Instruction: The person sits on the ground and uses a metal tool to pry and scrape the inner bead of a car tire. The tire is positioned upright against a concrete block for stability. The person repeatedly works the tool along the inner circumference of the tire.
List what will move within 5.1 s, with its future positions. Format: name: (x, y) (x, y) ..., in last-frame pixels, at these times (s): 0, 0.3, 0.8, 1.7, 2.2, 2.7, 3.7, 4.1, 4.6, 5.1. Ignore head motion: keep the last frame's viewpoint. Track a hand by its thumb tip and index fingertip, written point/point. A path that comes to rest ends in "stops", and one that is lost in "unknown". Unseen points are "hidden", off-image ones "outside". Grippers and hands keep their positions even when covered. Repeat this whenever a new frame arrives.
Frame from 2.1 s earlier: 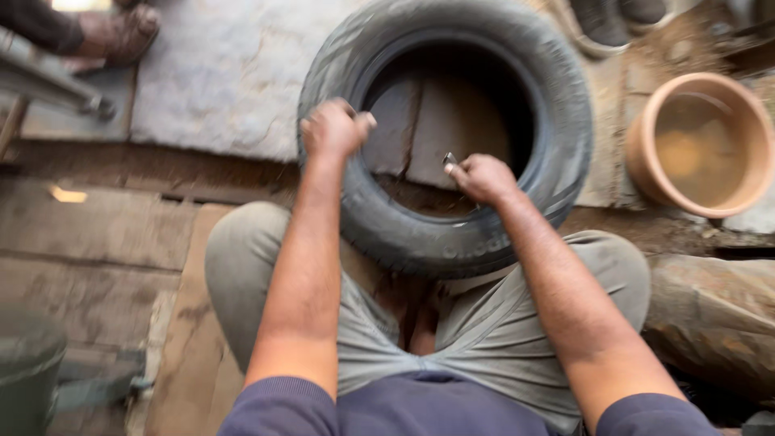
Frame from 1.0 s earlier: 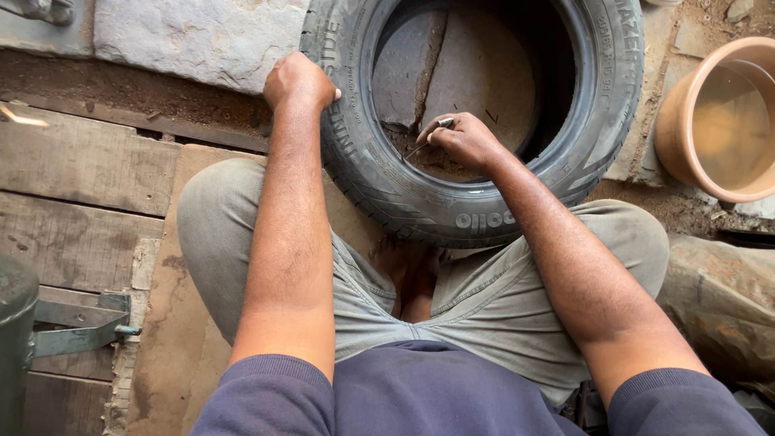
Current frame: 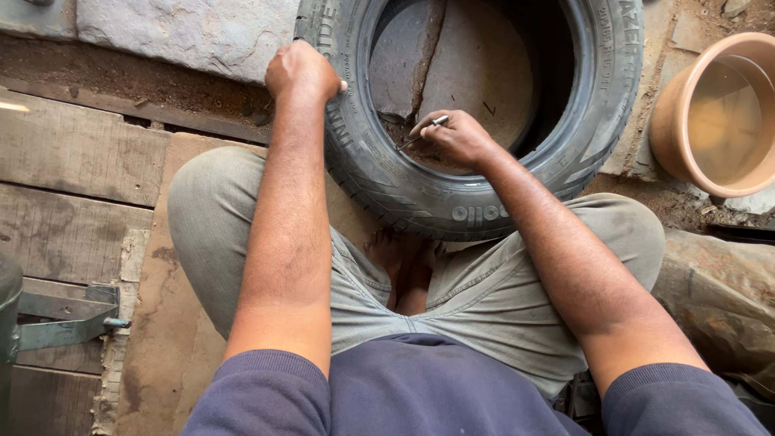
left hand: (342, 83)/(303, 77) (389, 112)/(321, 35) (391, 140)/(351, 46) unknown

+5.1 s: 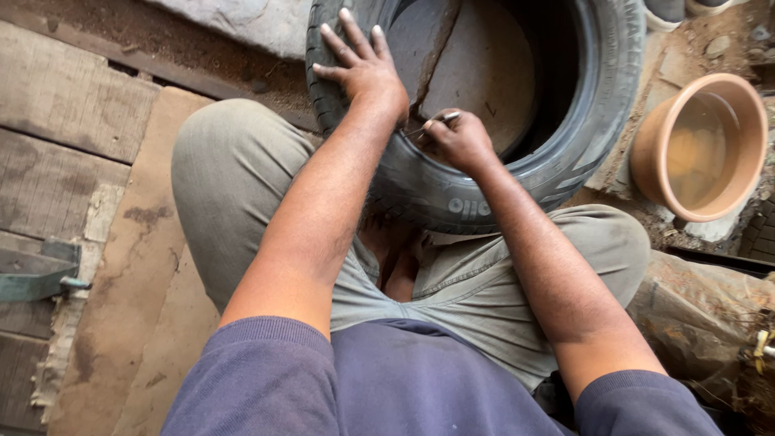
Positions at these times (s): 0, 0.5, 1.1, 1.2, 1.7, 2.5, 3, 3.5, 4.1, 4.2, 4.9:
black car tire: (475, 80) (467, 81) (469, 82) (470, 79) (465, 85) (463, 86) (487, 73) (505, 111) (521, 101) (519, 100) (519, 88)
thin metal hand tool: (432, 125) (437, 125) (432, 127) (431, 124) (441, 135) (443, 136) (463, 143) (471, 175) (491, 160) (491, 163) (489, 153)
left hand: (395, 110)/(371, 24) (391, 119)/(369, 29) (392, 120)/(371, 29) (393, 122)/(370, 27) (391, 121)/(369, 29) (394, 122)/(370, 24) (416, 130)/(391, 31) (424, 160)/(402, 69) (432, 129)/(427, 82) (432, 128)/(428, 84) (422, 124)/(429, 73)
right hand: (427, 126)/(424, 132) (435, 124)/(432, 131) (429, 124)/(426, 132) (424, 127)/(427, 129) (436, 133)/(437, 137) (440, 133)/(435, 141) (454, 144)/(453, 153) (463, 174)/(462, 181) (477, 160)/(476, 173) (477, 162)/(475, 175) (481, 157)/(477, 165)

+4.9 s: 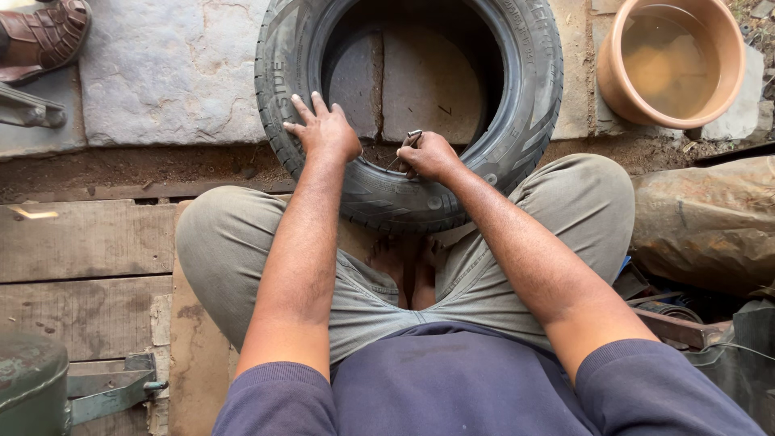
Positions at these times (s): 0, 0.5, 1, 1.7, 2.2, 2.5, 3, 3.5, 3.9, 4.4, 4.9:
thin metal hand tool: (406, 147) (408, 144) (409, 139) (411, 141) (409, 141) (412, 142) (409, 141) (407, 143) (405, 143) (406, 143) (412, 129)
left hand: (341, 147)/(330, 105) (375, 165)/(377, 158) (385, 171)/(383, 160) (375, 174)/(387, 166) (371, 172)/(386, 166) (377, 172)/(382, 159) (378, 168)/(380, 154) (325, 122)/(329, 93) (323, 130)/(290, 81) (323, 130)/(293, 82) (329, 132)/(297, 83)
right hand: (400, 152)/(401, 160) (402, 150)/(402, 160) (407, 144)/(406, 153) (412, 143)/(409, 150) (405, 149)/(402, 157) (406, 147)/(403, 157) (405, 148)/(403, 158) (403, 147)/(404, 158) (403, 149)/(400, 156) (402, 148)/(400, 155) (406, 132)/(405, 141)

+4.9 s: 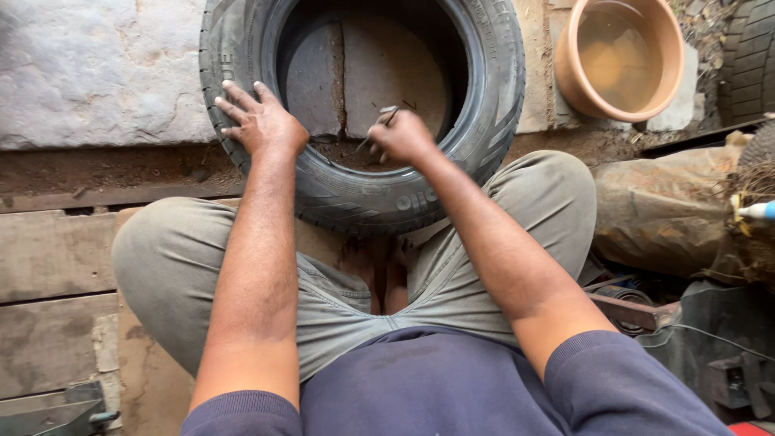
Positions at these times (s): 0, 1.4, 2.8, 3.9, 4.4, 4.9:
black car tire: (362, 81) (339, 83) stops
thin metal hand tool: (379, 127) (470, 93) (476, 86) (471, 72) (476, 81) (471, 88)
left hand: (292, 132)/(254, 81) (320, 138)/(290, 100) (320, 138)/(293, 101) (314, 145)/(292, 119) stops
right hand: (373, 131)/(373, 139) (467, 94)/(461, 98) (472, 87)/(472, 88) (476, 65)/(477, 62) (478, 73)/(483, 76) (474, 82)/(478, 83)

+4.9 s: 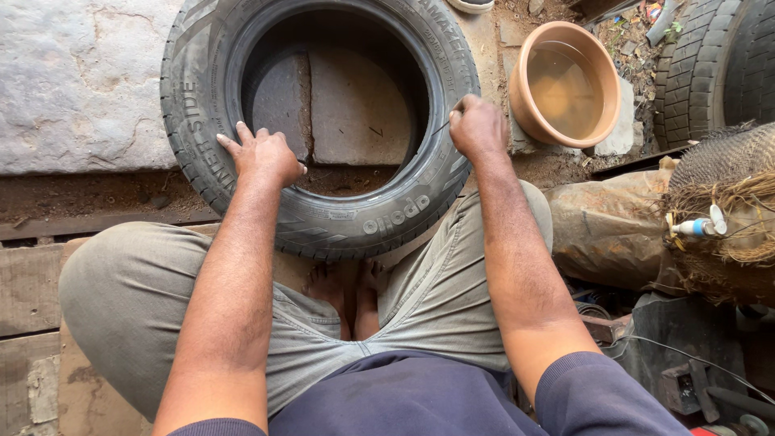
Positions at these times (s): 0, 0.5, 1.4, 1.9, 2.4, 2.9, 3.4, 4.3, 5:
thin metal hand tool: (451, 120) (448, 118) (447, 125) (459, 104) (453, 111) (451, 113) (451, 105) (445, 102) (459, 122)
left hand: (302, 171)/(277, 143) (396, 177)/(365, 160) (399, 179)/(379, 192) stops
right hand: (453, 115)/(457, 115) (460, 117)/(455, 117) (458, 121)/(458, 117) (464, 103)/(465, 102) (463, 108)/(461, 107) (455, 112)/(460, 106) (459, 106)/(461, 107) (453, 106)/(459, 105) (463, 116)/(465, 114)

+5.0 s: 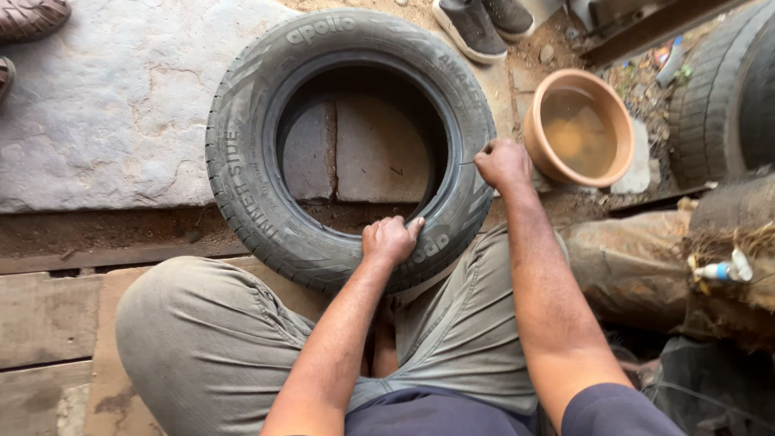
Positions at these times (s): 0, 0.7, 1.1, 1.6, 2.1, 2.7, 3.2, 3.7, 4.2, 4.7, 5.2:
thin metal hand tool: (475, 160) (466, 160) (466, 161) (463, 163) (460, 168) (452, 173) (454, 173) (457, 172) (459, 171) (452, 178) hidden
right hand: (479, 154)/(480, 151) (476, 157)/(476, 153) (474, 157)/(475, 154) (473, 161)/(472, 156) (465, 167)/(467, 161) (452, 168)/(458, 160) (455, 170)/(463, 163) (457, 173)/(461, 167) (465, 170)/(468, 164) (452, 177)/(460, 169) (456, 173)/(457, 167)

